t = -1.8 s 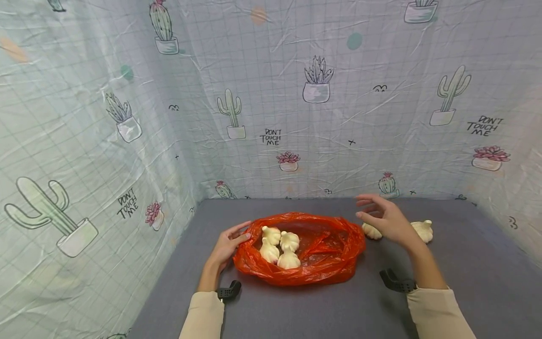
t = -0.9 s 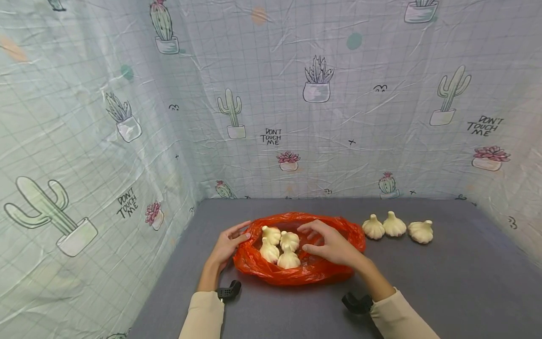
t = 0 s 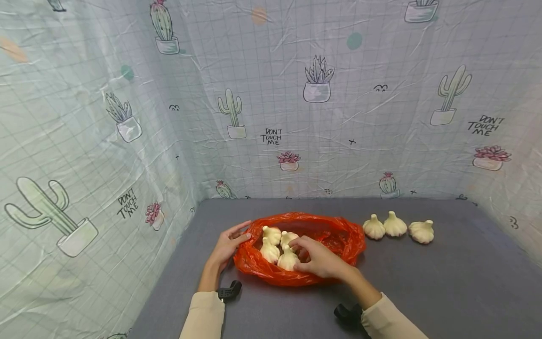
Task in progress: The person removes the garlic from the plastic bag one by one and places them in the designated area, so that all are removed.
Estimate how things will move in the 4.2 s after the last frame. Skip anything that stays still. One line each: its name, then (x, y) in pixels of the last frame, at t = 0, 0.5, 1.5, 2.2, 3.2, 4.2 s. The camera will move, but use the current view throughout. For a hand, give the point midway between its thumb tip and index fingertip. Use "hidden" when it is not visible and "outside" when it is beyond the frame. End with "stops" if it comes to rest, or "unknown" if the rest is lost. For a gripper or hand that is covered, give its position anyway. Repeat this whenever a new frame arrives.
white garlic bulb: (289, 261) (288, 263) (290, 262) (293, 256) (303, 243) (330, 234)
right hand: (288, 259) (287, 265) (289, 264) (292, 256) (302, 244) (329, 236)

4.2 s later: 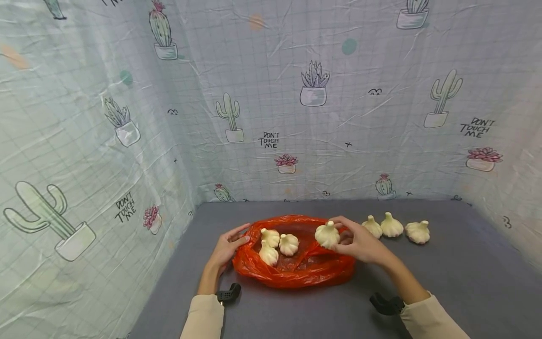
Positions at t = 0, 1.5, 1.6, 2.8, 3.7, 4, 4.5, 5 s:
white garlic bulb: (328, 235) (368, 234) (369, 234) (378, 241) (377, 244) stops
right hand: (327, 237) (369, 234) (372, 234) (379, 242) (378, 245) (377, 245) (378, 245) (375, 233)

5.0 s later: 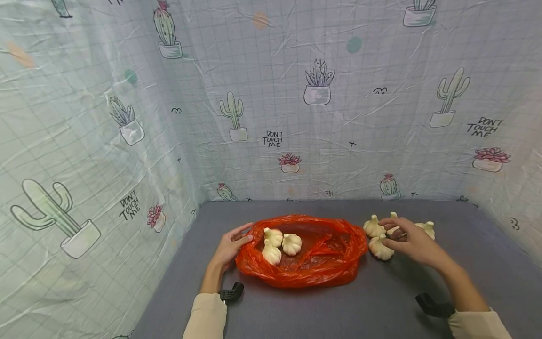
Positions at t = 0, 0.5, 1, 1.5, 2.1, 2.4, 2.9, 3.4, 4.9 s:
white garlic bulb: (291, 244) (291, 244) (291, 244) (291, 244) (292, 245) (292, 245) (292, 246) (296, 245) (340, 247)
right hand: (379, 233) (328, 249) (302, 244) (292, 241) (287, 243) (287, 244) (288, 246) (292, 245) (339, 246)

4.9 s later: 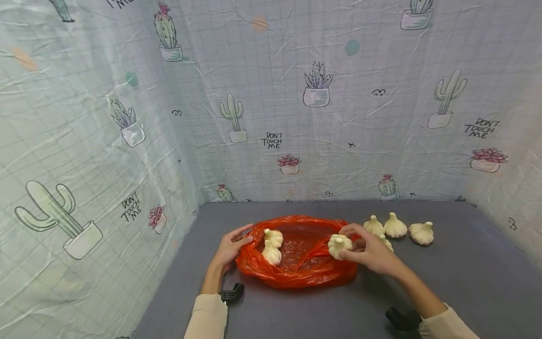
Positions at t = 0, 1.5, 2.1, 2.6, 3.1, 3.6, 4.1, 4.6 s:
white garlic bulb: (340, 247) (383, 226) (399, 227) (402, 233) (403, 239) (402, 241) stops
right hand: (338, 246) (386, 224) (400, 224) (402, 230) (403, 236) (402, 239) stops

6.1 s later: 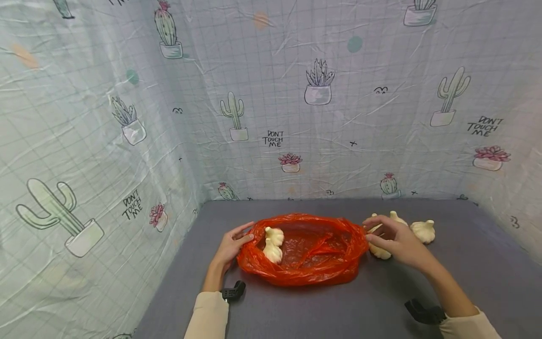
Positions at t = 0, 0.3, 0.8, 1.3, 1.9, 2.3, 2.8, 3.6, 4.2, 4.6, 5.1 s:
white garlic bulb: (273, 252) (273, 252) (273, 252) (273, 252) (272, 250) (272, 251) (273, 251) (283, 248) (303, 239) (313, 239) (327, 241)
right hand: (364, 232) (329, 238) (287, 246) (274, 248) (270, 254) (270, 256) (271, 256) (280, 250) (301, 240) (313, 241) (327, 242)

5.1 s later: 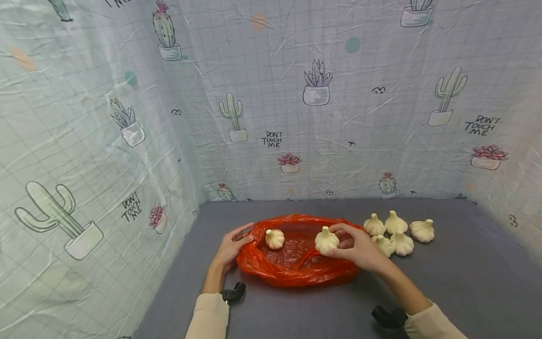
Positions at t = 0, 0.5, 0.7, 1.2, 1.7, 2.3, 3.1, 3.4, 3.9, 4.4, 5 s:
white garlic bulb: (327, 241) (344, 234) (351, 230) (375, 219) (401, 214) (423, 218) (425, 233) (425, 236) (425, 241) stops
right hand: (327, 242) (346, 234) (353, 230) (378, 218) (404, 212) (425, 217) (430, 235) (429, 238) stops

